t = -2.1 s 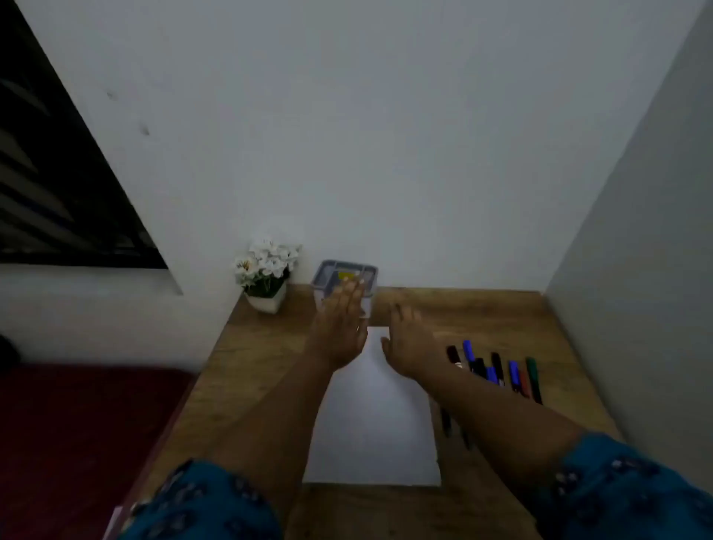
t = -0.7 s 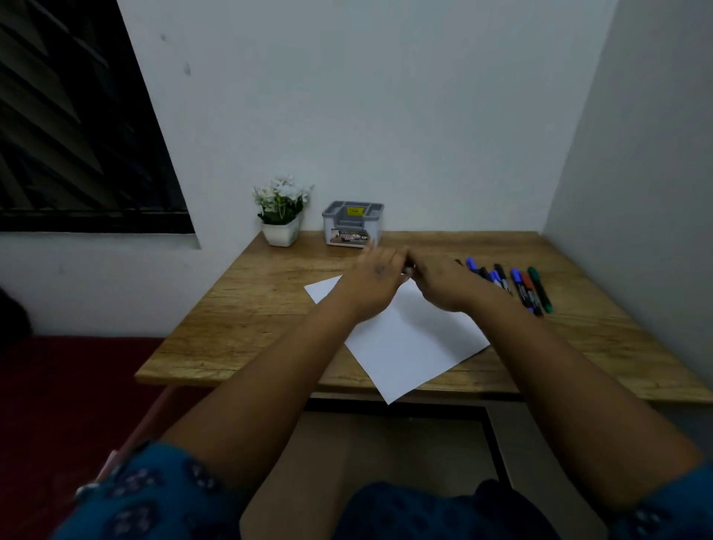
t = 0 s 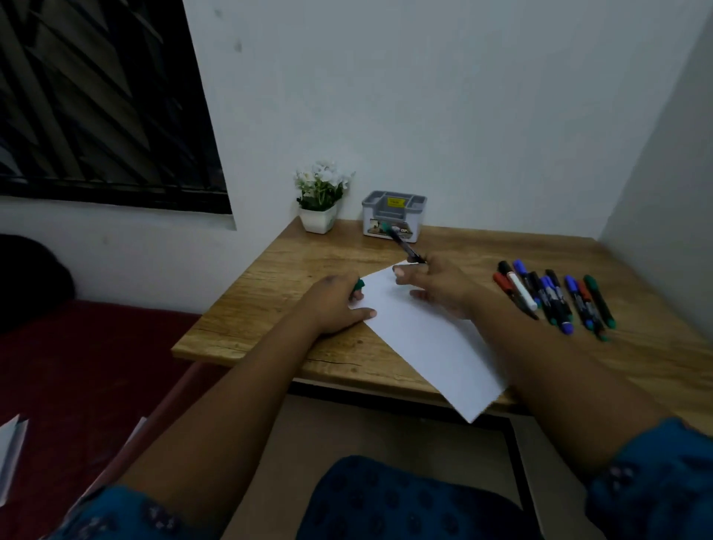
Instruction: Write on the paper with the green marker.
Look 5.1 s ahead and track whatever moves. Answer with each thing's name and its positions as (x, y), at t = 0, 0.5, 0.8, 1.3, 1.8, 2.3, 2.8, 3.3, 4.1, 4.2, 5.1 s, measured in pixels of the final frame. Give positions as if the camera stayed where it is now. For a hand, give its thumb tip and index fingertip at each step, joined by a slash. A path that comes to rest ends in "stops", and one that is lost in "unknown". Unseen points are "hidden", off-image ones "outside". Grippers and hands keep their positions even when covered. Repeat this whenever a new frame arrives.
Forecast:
green marker: (404, 246) (381, 255) (370, 266) (367, 267) (366, 268) (369, 266) (369, 265) (376, 265) (374, 267) (376, 266) (395, 257)
green marker cap: (358, 286) (326, 269) stops
left hand: (376, 310)/(361, 294) (334, 302)/(326, 276) (328, 301)/(323, 276) (330, 299)/(325, 274) (328, 300)/(325, 274) (328, 300)/(324, 276) (327, 299)/(324, 275) (335, 299)/(327, 274) stops
right hand: (396, 267)/(401, 266) (351, 277)/(348, 275) (345, 291)/(340, 290) (342, 293)/(340, 293) (339, 296)/(339, 296) (343, 294)/(343, 294) (344, 292)/(344, 292) (351, 288)/(349, 289) (349, 290)/(349, 291) (351, 290)/(351, 290) (365, 273)/(366, 275)

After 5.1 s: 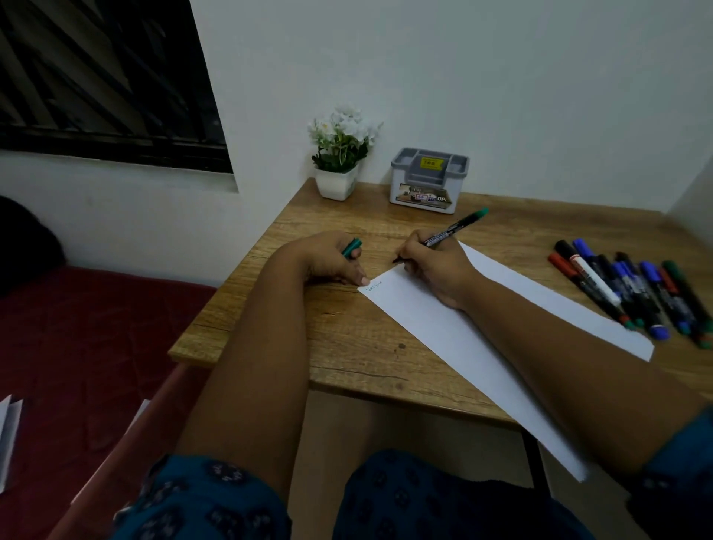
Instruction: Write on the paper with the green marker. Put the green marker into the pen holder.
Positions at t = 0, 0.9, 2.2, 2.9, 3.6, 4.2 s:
green marker: (442, 236) (565, 247) (533, 251) (392, 118) (400, 155) (400, 155)
green marker cap: (352, 247) (466, 277) (482, 250) (377, 97) (399, 143) (399, 143)
left hand: (362, 287)/(353, 257) (460, 271)/(464, 274) (489, 244)/(479, 247) (385, 97)/(385, 109) (405, 171)/(388, 170) (382, 162)/(389, 192)
right hand: (402, 254)/(405, 259) (529, 225)/(533, 263) (500, 243)/(492, 252) (467, 200)/(474, 203) (461, 208)/(473, 199) (447, 200)/(451, 181)

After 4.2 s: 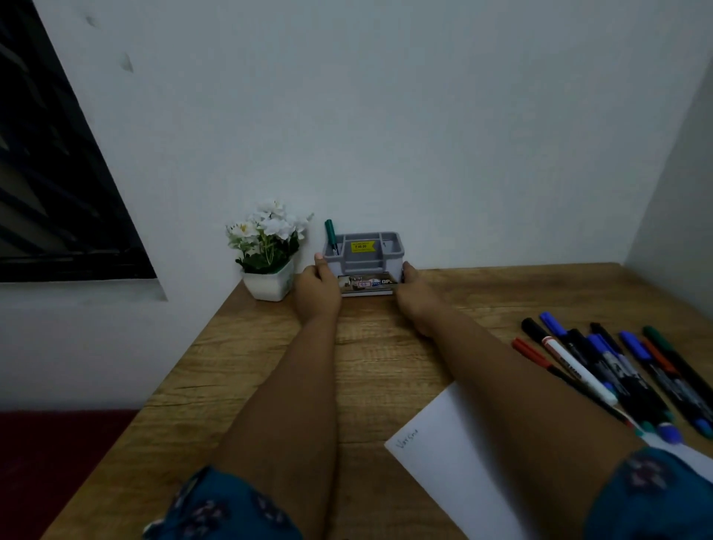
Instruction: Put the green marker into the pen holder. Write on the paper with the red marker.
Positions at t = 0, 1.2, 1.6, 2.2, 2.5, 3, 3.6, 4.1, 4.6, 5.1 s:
red marker: hidden (489, 365) (493, 383) (497, 347) (486, 385) (463, 373) (464, 372) (465, 370) stops
red marker cap: hidden (483, 366) (437, 374) (376, 384) stops
left hand: (316, 255)/(328, 286) (466, 363)/(467, 312) (471, 370)/(456, 376) (424, 414)/(403, 389) (414, 421)/(405, 393) (407, 423)/(404, 394) stops
right hand: (394, 285)/(395, 263) (507, 359)/(492, 357) (479, 382)/(463, 383) (448, 343)/(437, 370) (426, 408)/(422, 403) (422, 413)/(419, 411) (427, 409)/(420, 413) (427, 406)/(423, 408) (431, 401)/(427, 406) (432, 401)/(426, 402)

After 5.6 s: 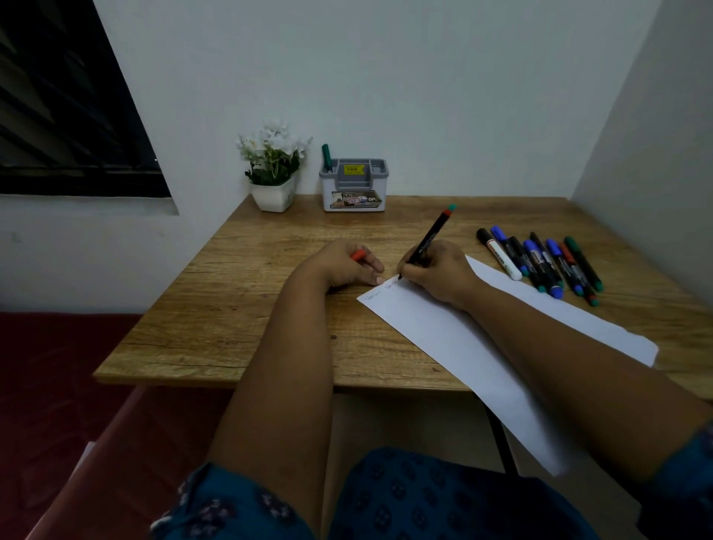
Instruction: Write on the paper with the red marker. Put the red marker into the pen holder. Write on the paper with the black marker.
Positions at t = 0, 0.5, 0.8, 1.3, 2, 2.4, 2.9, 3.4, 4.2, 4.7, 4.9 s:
red marker: (429, 239) (457, 225) (452, 224) (434, 233) (367, 198) (360, 173) (359, 120) (341, 155) stops
red marker cap: (359, 255) (358, 253) (382, 240) (399, 238) (349, 176) (351, 142) (362, 101) (335, 144) stops
black marker with white barrel: (500, 255) (500, 255) (500, 255) (500, 255) (500, 255) hidden hidden hidden (479, 226) (419, 222) (416, 218)
black marker cap: (483, 236) (483, 236) (483, 236) (483, 236) (483, 236) hidden hidden hidden (448, 213) (425, 223) (416, 227)
left hand: (380, 287)/(380, 273) (385, 275)/(374, 258) (378, 236)/(384, 239) (394, 231)/(403, 241) (370, 183)/(364, 185) (347, 149)/(349, 152) (334, 184)/(333, 185) (350, 189)/(345, 188) (417, 214)/(422, 195) (409, 222)/(405, 243) (409, 215)/(394, 241)
right hand: (403, 267)/(402, 270) (422, 245)/(417, 245) (439, 215)/(421, 221) (407, 238)/(404, 238) (379, 204)/(373, 199) (358, 183)/(356, 171) (364, 119)/(361, 80) (387, 139)/(365, 114) (456, 221)/(458, 217) (405, 232)/(401, 236) (404, 227)/(402, 232)

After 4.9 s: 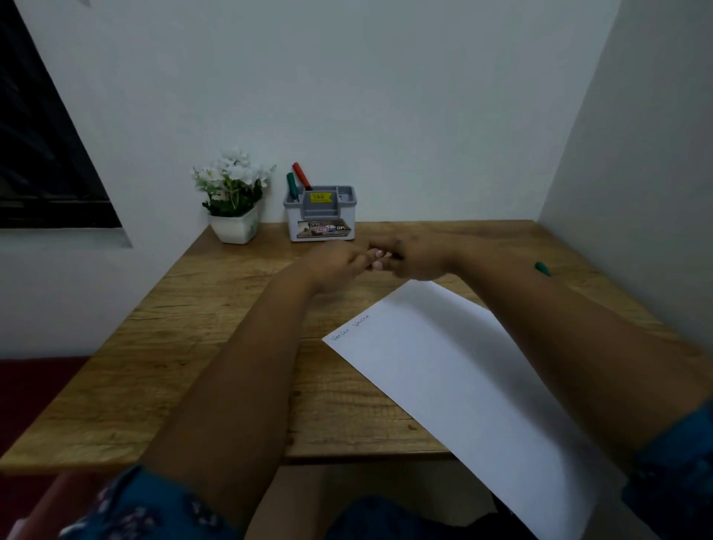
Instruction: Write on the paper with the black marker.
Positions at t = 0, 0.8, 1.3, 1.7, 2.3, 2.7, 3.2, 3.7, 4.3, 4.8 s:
black marker with white barrel: (382, 256) (392, 266) (407, 279) (405, 282) (405, 277) (404, 276) (406, 274) (408, 272) (409, 270) (414, 267)
black marker cap: (385, 260) (344, 279) stops
left hand: (377, 249)/(363, 276) (363, 305)/(352, 289) stops
right hand: (372, 262)/(370, 267) (380, 262)/(377, 285) (383, 298)/(379, 296) (380, 300)/(379, 299) (385, 299)/(382, 294) (386, 296)/(384, 298) (387, 293)/(385, 296) (389, 293)/(387, 295) (389, 289)/(390, 293) (395, 286)/(395, 288)

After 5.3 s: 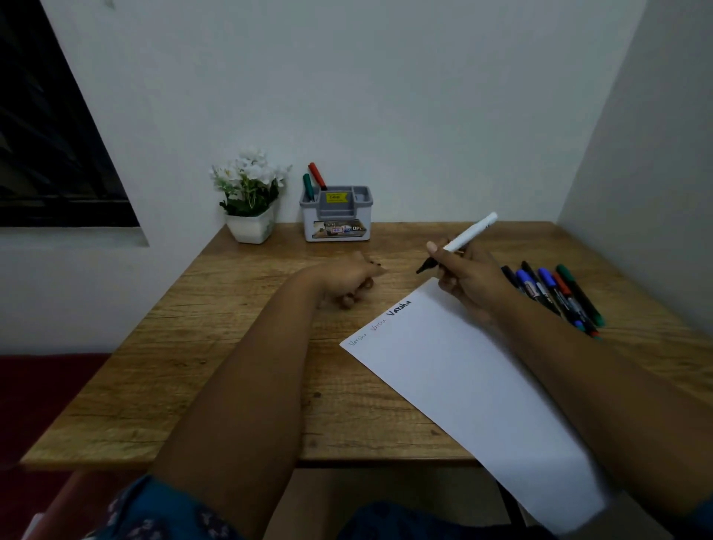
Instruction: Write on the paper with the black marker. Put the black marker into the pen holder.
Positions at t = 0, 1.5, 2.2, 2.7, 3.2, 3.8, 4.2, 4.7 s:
black marker with white barrel: (459, 242) (357, 229) (387, 162) (362, 190) (356, 192) (358, 182) (354, 182) (358, 186)
black marker cap: hidden (332, 222) (398, 138) (359, 172) (355, 177) (356, 165) stops
left hand: (388, 268)/(373, 271) (359, 226)/(345, 220) (350, 223)/(334, 203) (354, 228)/(333, 210) (358, 231)/(337, 213) (361, 232)/(343, 217) (361, 232)/(343, 218) (387, 249)/(386, 248)
right hand: (429, 244)/(437, 253) (359, 234)/(357, 228) (392, 158)/(400, 126) (364, 190)/(355, 163) (367, 195)/(357, 171) (359, 189)/(350, 181) (356, 185)/(355, 177) (429, 204)/(425, 202)

